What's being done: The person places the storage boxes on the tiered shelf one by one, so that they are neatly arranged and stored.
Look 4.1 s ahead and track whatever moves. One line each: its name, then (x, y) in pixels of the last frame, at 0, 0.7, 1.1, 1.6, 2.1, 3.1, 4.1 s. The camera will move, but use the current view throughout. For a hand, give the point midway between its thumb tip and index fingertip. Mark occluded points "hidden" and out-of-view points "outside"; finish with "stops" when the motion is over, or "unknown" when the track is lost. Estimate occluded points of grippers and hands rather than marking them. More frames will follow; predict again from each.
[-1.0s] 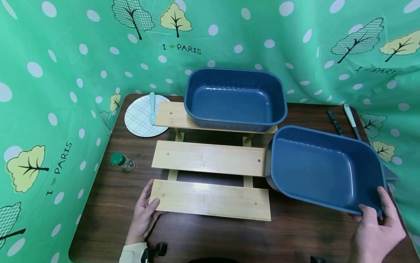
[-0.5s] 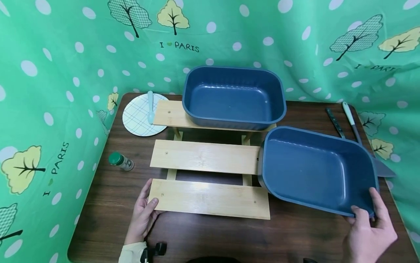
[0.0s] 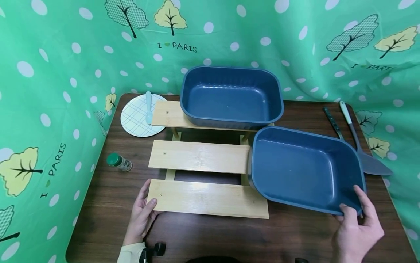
blue plastic storage box: (306, 171) (281, 173) (273, 172) (252, 171) (246, 169) (236, 169) (228, 165)
right hand: (361, 197) (336, 193) (326, 193) (304, 189) (296, 188) (284, 186) (268, 188)

